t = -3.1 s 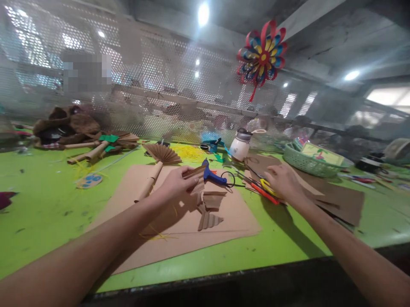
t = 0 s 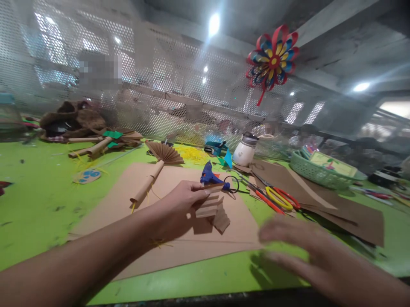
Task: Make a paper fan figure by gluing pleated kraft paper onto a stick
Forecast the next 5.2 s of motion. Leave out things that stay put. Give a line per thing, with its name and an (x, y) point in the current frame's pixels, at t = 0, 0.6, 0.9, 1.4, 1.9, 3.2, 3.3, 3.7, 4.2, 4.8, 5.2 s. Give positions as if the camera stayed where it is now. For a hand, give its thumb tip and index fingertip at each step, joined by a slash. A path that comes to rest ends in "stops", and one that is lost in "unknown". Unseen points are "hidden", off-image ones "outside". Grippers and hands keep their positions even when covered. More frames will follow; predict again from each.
small pleated kraft paper piece: (207, 203) (212, 202) (214, 205) (217, 204) (214, 198) (214, 200) (215, 202) (219, 200) (218, 203) (217, 199) (217, 195)
left hand: (217, 194)/(222, 197) (212, 198)/(218, 188) (218, 194)/(223, 192) (217, 195)/(221, 190) (210, 188)/(214, 185) (209, 189)/(218, 187) (212, 190)/(222, 188) (226, 199)/(232, 206) (216, 203)/(222, 209) (215, 203)/(223, 203) (220, 199)/(227, 207)
right hand: (270, 253)/(265, 250) (217, 187)/(216, 188) (218, 188)/(217, 188) (224, 185)/(226, 194) (222, 191)/(218, 189) (219, 189)/(219, 193) (219, 190)/(218, 195) (219, 188)/(221, 196) (222, 187)/(225, 193) (217, 194)/(218, 202) (217, 191)/(215, 202)

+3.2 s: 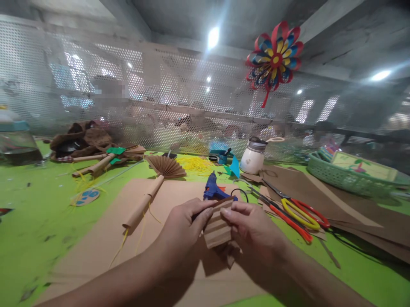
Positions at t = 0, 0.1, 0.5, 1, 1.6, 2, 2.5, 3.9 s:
small pleated kraft paper piece: (218, 224) (219, 226) (223, 225) (223, 227) (222, 223) (221, 217) (220, 219) (222, 212)
left hand: (212, 210)/(222, 205) (215, 211)/(227, 207) (231, 223)/(241, 232) (220, 229)/(229, 236) (219, 229)/(229, 228) (225, 224)/(234, 233) (222, 225)/(232, 228) (223, 223)/(230, 227)
right hand: (224, 210)/(224, 215) (223, 212)/(223, 217) (223, 209)/(226, 219) (228, 205)/(232, 213) (221, 217)/(223, 226) (221, 213)/(220, 227) (220, 217)/(226, 229) (219, 215)/(224, 224)

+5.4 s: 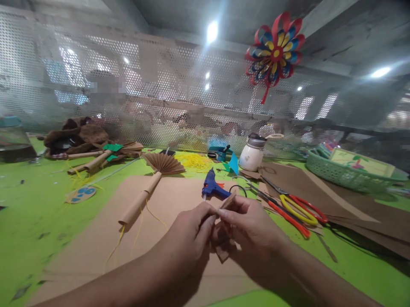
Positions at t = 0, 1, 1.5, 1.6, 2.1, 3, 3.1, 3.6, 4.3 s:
small pleated kraft paper piece: (222, 208) (225, 207) (220, 206) (219, 202) (222, 202) (220, 210) (218, 221) (211, 228) (245, 183)
left hand: (223, 220)/(225, 231) (221, 218)/(216, 230) (219, 215)/(211, 227) (216, 210)/(211, 223) (222, 213)/(219, 223) (217, 217)/(215, 231) (218, 221)/(214, 235) (212, 220)/(202, 238) (207, 198)/(209, 208)
right hand: (218, 213)/(221, 213) (216, 209)/(220, 215) (244, 181)/(246, 187) (242, 181)/(243, 188) (219, 208)/(219, 213) (215, 216)/(212, 226) (215, 223)/(208, 232) (212, 238)/(199, 227) (238, 188)/(237, 198)

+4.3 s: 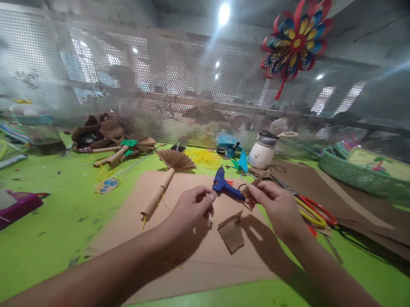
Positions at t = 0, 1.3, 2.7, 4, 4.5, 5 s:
small pleated kraft paper piece: (231, 233) (232, 219) (230, 225) (225, 214) (229, 217) (227, 210)
left hand: (218, 195)/(219, 204) (225, 200)/(217, 210) (229, 218)/(239, 223) (227, 229)/(240, 210) (231, 223)/(241, 216) (229, 228)/(241, 215)
right hand: (249, 188)/(246, 196) (241, 198)/(241, 200) (230, 206)/(229, 188) (227, 212)/(227, 185) (228, 208)/(229, 186) (230, 208)/(230, 184)

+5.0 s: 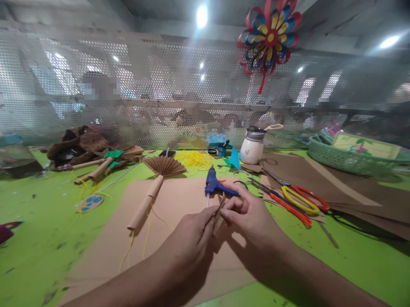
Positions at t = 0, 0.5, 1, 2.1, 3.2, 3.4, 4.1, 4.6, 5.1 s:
small pleated kraft paper piece: (219, 213) (218, 211) (220, 210) (221, 203) (222, 203) (222, 203) (216, 224) (225, 201) (225, 200)
left hand: (221, 232)/(233, 217) (227, 228)/(236, 213) (226, 220)/(235, 214) (223, 213)/(223, 228) (221, 213)/(221, 229) (221, 213)/(221, 229) (217, 225)/(215, 237) (217, 214)/(222, 230) (219, 210)/(225, 222)
right hand: (221, 211)/(221, 185) (219, 216)/(219, 186) (218, 213)/(219, 187) (219, 209)/(218, 211) (219, 209)/(220, 213) (220, 209)/(220, 213) (216, 234)/(207, 230) (223, 211)/(217, 213) (225, 210)/(218, 207)

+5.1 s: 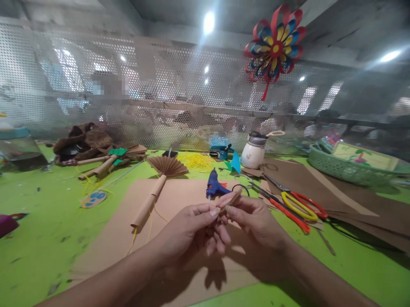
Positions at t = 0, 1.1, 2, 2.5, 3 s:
small pleated kraft paper piece: (227, 201) (221, 197) (216, 221) (212, 227) (212, 227)
left hand: (221, 211)/(227, 222) (221, 209)/(218, 218) (177, 164)/(178, 172) (161, 193)/(148, 203) (157, 192)/(145, 201)
right hand: (228, 211)/(221, 208) (229, 195)/(226, 210) (214, 216)/(220, 226) (222, 218)/(231, 234) (230, 213)/(235, 226)

